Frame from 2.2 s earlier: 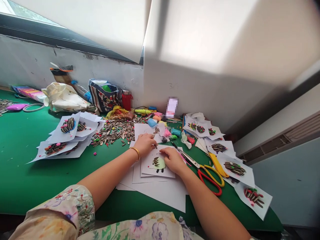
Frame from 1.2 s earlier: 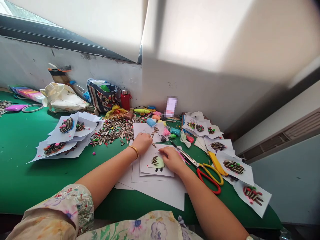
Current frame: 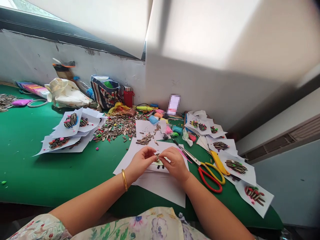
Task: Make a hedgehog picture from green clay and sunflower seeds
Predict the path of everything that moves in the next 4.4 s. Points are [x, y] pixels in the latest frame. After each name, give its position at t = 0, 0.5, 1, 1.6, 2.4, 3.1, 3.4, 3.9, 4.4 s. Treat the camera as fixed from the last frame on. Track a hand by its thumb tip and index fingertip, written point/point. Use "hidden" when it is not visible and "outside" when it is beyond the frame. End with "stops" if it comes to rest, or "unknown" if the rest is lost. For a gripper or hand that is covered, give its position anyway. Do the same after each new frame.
striped sunflower seed: [158, 156] [159, 162] [157, 163] [157, 163] hidden hidden hidden hidden hidden
left hand: [156, 157]/[156, 153] [153, 172]/[152, 175] [153, 172]/[156, 167] [154, 174]/[156, 167] [152, 174]/[155, 168] [145, 145]/[145, 147] [141, 133]/[142, 133] [144, 131]/[145, 131] [153, 137]/[152, 134]
right hand: [160, 158]/[159, 159] [161, 162]/[160, 165] [159, 163]/[159, 165] [159, 163]/[159, 165] [164, 158]/[162, 159] [170, 155]/[162, 148] stops

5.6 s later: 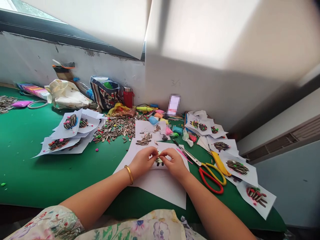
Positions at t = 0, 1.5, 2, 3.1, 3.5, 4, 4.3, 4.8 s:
left hand: [157, 156]/[157, 157] [152, 166]/[150, 169] [149, 162]/[151, 162] [147, 163]/[156, 160] [147, 162]/[153, 159] [150, 161]/[151, 150] [149, 152]/[149, 148] [148, 138]/[148, 138]
right hand: [160, 156]/[160, 157] [159, 160]/[160, 163] [159, 161]/[160, 163] [161, 159]/[161, 158] [162, 157]/[161, 157] [169, 155]/[162, 150] stops

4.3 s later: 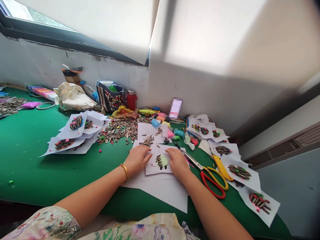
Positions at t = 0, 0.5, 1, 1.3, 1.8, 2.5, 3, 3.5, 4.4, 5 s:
striped sunflower seed: hidden hidden hidden [156, 133] [162, 148] [163, 153] [161, 153] [160, 154] hidden hidden
left hand: [151, 154]/[151, 150] [150, 140]/[150, 140] [153, 135]/[154, 137] [155, 136]/[157, 134] [163, 147]/[161, 148] [154, 152]/[161, 148] stops
right hand: [173, 158]/[165, 151] [173, 158]/[164, 150] [172, 158]/[164, 151] [172, 159]/[164, 151] [165, 151]/[163, 149] [167, 153]/[165, 154] [165, 154]/[163, 155] [165, 153]/[162, 155] [167, 152]/[164, 152] [169, 152]/[165, 153]

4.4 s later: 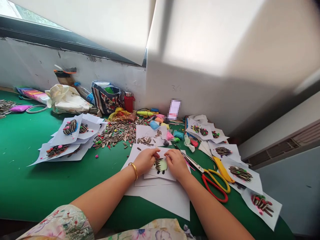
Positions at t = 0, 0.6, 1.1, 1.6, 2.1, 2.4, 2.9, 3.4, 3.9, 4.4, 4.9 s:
left hand: [153, 157]/[161, 151] [153, 156]/[161, 151] [152, 157]/[160, 152] [153, 157]/[161, 152] [154, 157]/[161, 152] [155, 153]/[160, 150] [155, 140]/[156, 140] [153, 143]/[153, 142] [148, 140]/[148, 139] [144, 143]/[144, 142] [146, 143]/[147, 144]

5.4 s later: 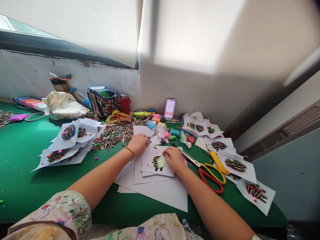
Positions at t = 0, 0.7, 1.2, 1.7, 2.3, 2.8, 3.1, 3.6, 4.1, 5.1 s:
left hand: [148, 144]/[147, 145] [140, 136]/[141, 136] [139, 140]/[140, 139] [141, 141]/[142, 141] [141, 137]/[140, 138] [143, 139]/[142, 139] [144, 139]/[143, 140] [157, 153]/[159, 153] [152, 153]/[156, 150] [150, 157]/[156, 153]
right hand: [167, 154]/[163, 155] [167, 154]/[163, 155] [167, 154]/[163, 155] [167, 154]/[163, 155] [167, 154]/[163, 156] [166, 155]/[163, 156] [166, 155]/[163, 156] [163, 154]/[161, 153] [163, 155]/[161, 156] [161, 157]/[160, 159]

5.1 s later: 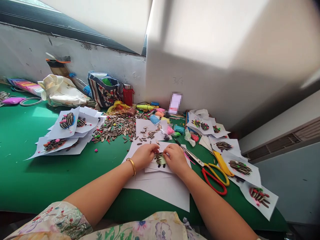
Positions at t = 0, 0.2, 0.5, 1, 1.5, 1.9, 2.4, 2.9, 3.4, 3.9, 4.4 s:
left hand: [153, 152]/[160, 149] [153, 152]/[160, 149] [153, 152]/[160, 149] [153, 152]/[160, 149] [153, 153]/[160, 153] [153, 153]/[161, 153] [145, 140]/[146, 141] [144, 139]/[145, 141] [161, 150]/[162, 151] [155, 148]/[159, 146] [154, 150]/[159, 149]

